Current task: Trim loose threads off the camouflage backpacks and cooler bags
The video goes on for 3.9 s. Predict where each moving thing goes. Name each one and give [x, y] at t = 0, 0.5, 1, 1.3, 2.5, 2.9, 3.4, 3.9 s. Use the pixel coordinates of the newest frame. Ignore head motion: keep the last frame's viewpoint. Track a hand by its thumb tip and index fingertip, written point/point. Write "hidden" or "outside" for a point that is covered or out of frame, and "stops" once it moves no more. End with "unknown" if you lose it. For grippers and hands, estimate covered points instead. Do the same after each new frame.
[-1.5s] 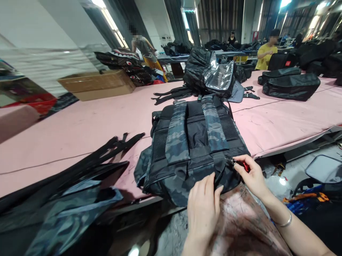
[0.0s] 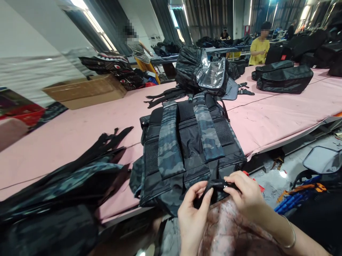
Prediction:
camouflage backpack: [189, 151] [190, 152] [189, 152] [189, 152] [189, 151] [193, 152] [197, 153] [200, 155]
thread snips with red ribbon: [226, 185] [222, 184] [224, 187] [226, 186] [226, 182] [263, 156] [284, 128] [255, 146]
left hand: [210, 190]/[205, 185] [213, 193]/[206, 188] [206, 192]/[205, 189] [204, 196]/[203, 192] [210, 197]/[205, 188] [205, 179]/[216, 169] unknown
right hand: [229, 188]/[225, 183] [222, 188]/[219, 183] [216, 192]/[218, 185] [215, 191]/[219, 189] [226, 185]/[223, 182] [257, 158]/[258, 152] [274, 130]/[274, 123] [246, 158]/[244, 137]

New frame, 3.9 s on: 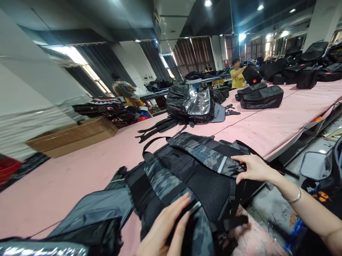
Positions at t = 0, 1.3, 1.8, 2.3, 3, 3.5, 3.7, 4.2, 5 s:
thread snips with red ribbon: [242, 166] [231, 190] [235, 189] [238, 212] [239, 205] [233, 210] [234, 209] [227, 215] [233, 230]
right hand: [235, 180]/[230, 159] [219, 211]/[225, 199] [228, 196]/[227, 188] [223, 218]/[230, 221] [226, 206]/[231, 211] [216, 211]/[222, 217] [217, 211]/[224, 217] [211, 227]/[214, 225] [216, 237]/[219, 239]

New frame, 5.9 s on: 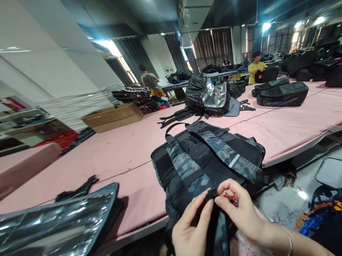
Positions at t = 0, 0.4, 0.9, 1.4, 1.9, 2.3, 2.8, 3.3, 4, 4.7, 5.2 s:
thread snips with red ribbon: [231, 198] [223, 192] [222, 192] [238, 189] [240, 219] [229, 192] [224, 197] [227, 191] [229, 191] [232, 183] [244, 200]
left hand: [209, 204]/[205, 194] [204, 203]/[200, 194] [207, 205]/[203, 197] [214, 208]/[215, 199] [219, 217]/[215, 211] [204, 213]/[200, 209] [207, 211]/[201, 207] [201, 208]/[197, 205] [203, 209]/[201, 206] [216, 204]/[215, 208] [182, 207]/[170, 199]
right hand: [216, 198]/[218, 196] [226, 197]/[221, 188] [226, 196]/[220, 191] [221, 191]/[225, 193] [228, 210]/[220, 214] [226, 204]/[223, 188] [226, 201]/[222, 193] [229, 196]/[226, 191] [225, 196]/[224, 193] [215, 182]/[217, 191] [232, 207]/[239, 216]

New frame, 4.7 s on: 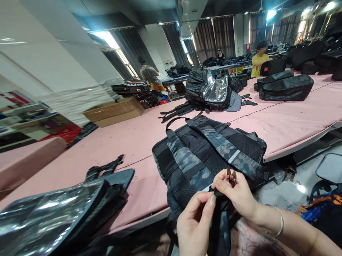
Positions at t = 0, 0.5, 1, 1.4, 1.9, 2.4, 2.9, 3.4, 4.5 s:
camouflage backpack: [206, 162] [206, 165] [207, 167] [207, 166] [208, 166] [207, 166] [207, 167] [210, 168] [217, 170]
thread snips with red ribbon: [231, 178] [244, 194] [235, 222] [217, 229] [220, 230] [222, 230] [224, 230] [238, 197] [259, 221]
left hand: [215, 199]/[214, 202] [181, 200]/[169, 192] outside/[205, 250] outside/[196, 251] outside [199, 251]/outside outside outside/[152, 248] outside
right hand: [214, 177]/[216, 186] [231, 201]/[239, 210] [222, 236]/[234, 240] [201, 234]/[217, 239] [215, 243]/[213, 231] unknown

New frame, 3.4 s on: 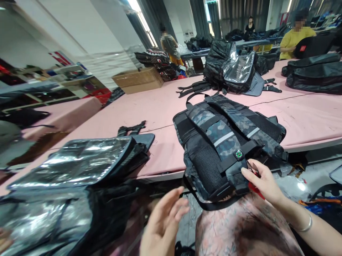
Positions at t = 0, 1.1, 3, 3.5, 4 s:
thread snips with red ribbon: [253, 174] [272, 199] [229, 195] [227, 193] [224, 204]
left hand: [179, 217]/[173, 195] [108, 234]/[116, 225] unknown
right hand: [242, 170]/[244, 176] [271, 200]/[256, 197] [213, 208]/[217, 200] [214, 199]/[217, 203] [226, 212]/[219, 199]

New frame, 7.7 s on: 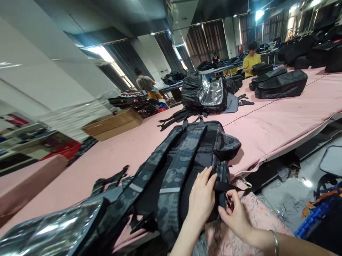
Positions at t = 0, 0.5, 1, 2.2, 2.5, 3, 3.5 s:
camouflage backpack: [184, 178] [185, 173] [186, 169] stops
thread snips with red ribbon: [229, 204] [242, 157] [231, 186] [222, 204] [224, 205] [222, 206] [218, 215]
right hand: [220, 209]/[225, 200] [235, 162]/[237, 159] [227, 189]/[224, 182] [218, 217]/[213, 203] [212, 220]/[214, 221] [220, 212]/[216, 207] [220, 214]/[214, 214]

